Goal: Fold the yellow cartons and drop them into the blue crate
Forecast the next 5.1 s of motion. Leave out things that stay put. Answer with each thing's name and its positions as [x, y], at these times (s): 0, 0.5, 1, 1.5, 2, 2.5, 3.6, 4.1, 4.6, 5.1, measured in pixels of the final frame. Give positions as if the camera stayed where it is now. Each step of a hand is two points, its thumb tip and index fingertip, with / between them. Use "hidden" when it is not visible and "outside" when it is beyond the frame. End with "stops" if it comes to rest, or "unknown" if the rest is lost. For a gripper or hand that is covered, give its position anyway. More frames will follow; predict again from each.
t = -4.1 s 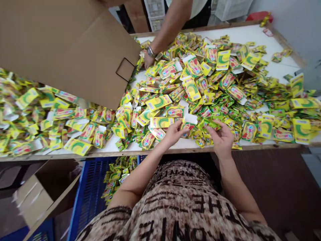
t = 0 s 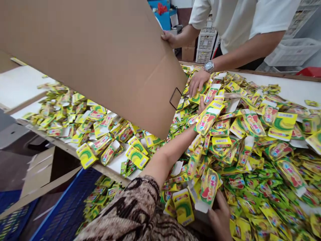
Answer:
yellow carton: [210, 187] [210, 187] [210, 187] [210, 187] [210, 187] [220, 238] [202, 221] [202, 222] [207, 227] [211, 231]
right hand: [205, 199]/[207, 190] [205, 198]/[207, 191] [205, 198]/[207, 195] [205, 198]/[208, 198] [202, 188]/[206, 188] [234, 223]/[244, 226] [202, 216]/[202, 210] [204, 212]/[202, 208] [215, 219]/[216, 214] [210, 209]/[206, 202]

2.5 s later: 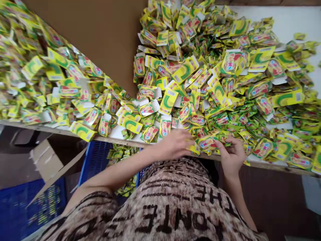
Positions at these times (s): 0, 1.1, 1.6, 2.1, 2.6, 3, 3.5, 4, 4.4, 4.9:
yellow carton: [207, 143] [195, 143] [195, 143] [198, 144] [201, 145] [200, 145] [199, 145] hidden hidden hidden
yellow carton: hidden [179, 117] [179, 117] [179, 117] [179, 117] [179, 117] [179, 117] [179, 117] [182, 119] [183, 110]
bunch of small green sachets: hidden hidden hidden hidden hidden hidden [213, 131] [198, 130] stops
left hand: [184, 144]/[192, 140] [196, 147]/[193, 143] [199, 147]/[197, 143] [196, 146]/[200, 140] [195, 138]/[195, 134] [198, 140]/[198, 139] [196, 144]/[198, 137] [148, 158]/[150, 155] [182, 127]/[181, 113] [175, 116]/[173, 109]
right hand: [218, 140]/[225, 140] [195, 143]/[195, 139] [196, 141]/[195, 139] [205, 141]/[205, 140] [201, 137]/[198, 135] [198, 141]/[199, 139] [205, 128]/[205, 127] [197, 128]/[203, 126] [195, 129]/[198, 128] [195, 129]/[203, 124]

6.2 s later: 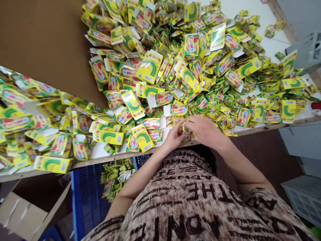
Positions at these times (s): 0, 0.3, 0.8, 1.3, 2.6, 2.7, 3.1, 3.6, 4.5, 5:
yellow carton: [186, 133] [187, 133] [186, 132] [187, 134] [175, 138] [153, 159] hidden hidden hidden hidden
yellow carton: [143, 137] [143, 137] [143, 137] [143, 137] [143, 137] [143, 137] [143, 137] [151, 133] [181, 132] [180, 132]
bunch of small green sachets: hidden hidden hidden hidden hidden hidden [192, 122] [192, 126] [185, 122] [181, 126]
left hand: [189, 136]/[187, 121] [187, 136]/[188, 122] [189, 136]/[189, 131] [186, 134]/[187, 128] [173, 140]/[175, 131] [156, 156]/[158, 148] [134, 159]/[137, 154] [146, 131]/[153, 123] [182, 130]/[180, 125] [183, 134]/[181, 131]
right hand: [192, 127]/[187, 127] [192, 126]/[186, 126] [187, 131]/[187, 133] [189, 131]/[188, 130] [198, 104]/[202, 100] [201, 105]/[204, 106] [190, 123]/[190, 119] [193, 127]/[192, 127] [185, 122]/[184, 119] [182, 130]/[179, 128]

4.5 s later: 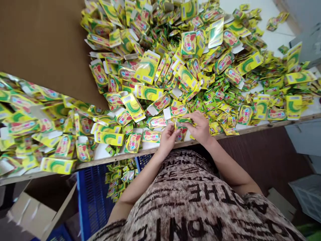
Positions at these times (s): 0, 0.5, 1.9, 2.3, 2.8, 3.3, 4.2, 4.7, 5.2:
bunch of small green sachets: hidden hidden hidden hidden hidden hidden hidden [204, 115] [196, 120]
left hand: [181, 129]/[179, 125] [182, 134]/[181, 131] [175, 131]/[179, 129] [175, 136]/[177, 128] [175, 128]/[176, 124] [177, 134]/[179, 128] [139, 173]/[139, 171] [189, 133]/[189, 129] [175, 116]/[165, 112]
right hand: [183, 122]/[183, 118] [182, 129]/[179, 128] [177, 131]/[175, 129] [178, 133]/[180, 130] [178, 127]/[178, 125] [182, 130]/[180, 128] [208, 110]/[205, 100] [201, 112]/[204, 113] [194, 120]/[195, 116]

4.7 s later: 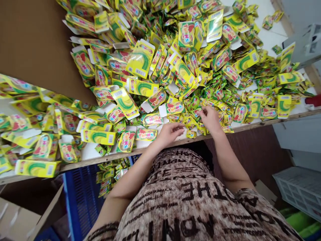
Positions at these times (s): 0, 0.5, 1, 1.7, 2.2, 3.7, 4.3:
yellow carton: [173, 107] [173, 107] [161, 125] [173, 132] [174, 133] [176, 132] [176, 132]
bunch of small green sachets: [200, 112] [192, 118] [203, 114] [172, 124] [171, 125] hidden hidden
left hand: [185, 131]/[185, 127] [171, 113]/[160, 110] [163, 120]/[154, 111] [177, 131]/[171, 126] [176, 132]/[172, 128] [173, 130]/[178, 126] [172, 127]/[173, 122]
right hand: [197, 110]/[200, 110] [191, 118]/[191, 114] [201, 112]/[206, 108] [175, 122]/[174, 118] [174, 127]/[173, 126] [181, 125]/[178, 122] [176, 126]/[175, 123]

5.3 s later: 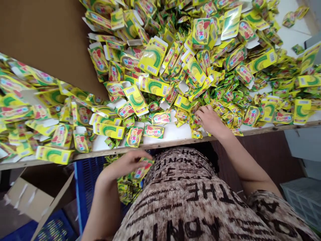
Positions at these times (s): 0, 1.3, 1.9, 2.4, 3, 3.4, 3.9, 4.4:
yellow carton: [161, 118] [182, 127] [179, 127] [176, 126] [173, 132] stops
bunch of small green sachets: [197, 117] [188, 120] [181, 121] hidden hidden hidden hidden hidden
left hand: [150, 161]/[153, 157] [185, 130]/[180, 121] [184, 129]/[181, 125] [182, 129]/[181, 126] [173, 126]/[172, 125] [169, 124]/[170, 122] [174, 125]/[173, 123] [173, 126]/[173, 123]
right hand: [199, 120]/[195, 116] [186, 121]/[185, 121] [185, 123]/[182, 120] [182, 124]/[180, 122] [177, 127]/[173, 122] [174, 124]/[172, 123] [173, 126]/[175, 125] [172, 125]/[175, 125]

